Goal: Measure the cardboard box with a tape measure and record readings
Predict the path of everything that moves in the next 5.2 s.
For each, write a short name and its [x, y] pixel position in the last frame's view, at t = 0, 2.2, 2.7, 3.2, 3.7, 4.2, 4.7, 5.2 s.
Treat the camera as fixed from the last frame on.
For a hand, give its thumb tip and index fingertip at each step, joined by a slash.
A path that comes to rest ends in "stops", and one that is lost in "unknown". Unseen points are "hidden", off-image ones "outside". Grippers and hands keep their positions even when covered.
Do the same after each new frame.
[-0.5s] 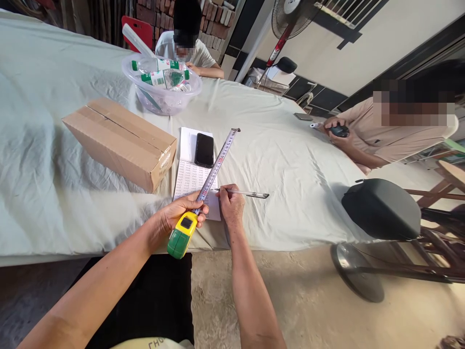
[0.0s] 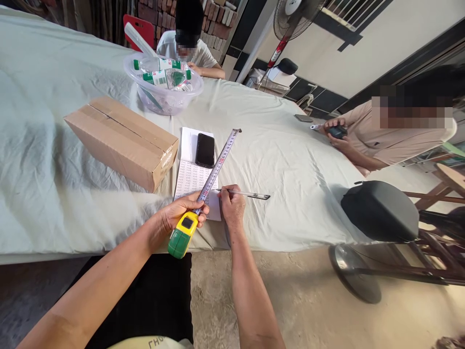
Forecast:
yellow and green tape measure: [183, 234] [140, 295] [72, 302] [56, 318] [61, 327] [83, 303] outside outside
brown cardboard box: [124, 142] [124, 142] [124, 142] [117, 151] [113, 163] [121, 148] [115, 165] [127, 191]
pen: [245, 194] [225, 189] [189, 180] [184, 173] [184, 173] [184, 173] [184, 173] hidden
left hand: [207, 205]/[208, 202] [179, 252]/[186, 254] [102, 245]/[110, 246] [89, 254]/[99, 255] [94, 255]/[106, 257] [105, 243]/[117, 240] [51, 252]/[46, 272] [0, 203]/[31, 213]
right hand: [225, 189]/[222, 192] [221, 189]/[228, 178] [195, 180]/[228, 159] [143, 191]/[170, 151] [147, 194]/[161, 158] [148, 190]/[170, 145] [149, 196]/[173, 139] [159, 215]/[175, 160]

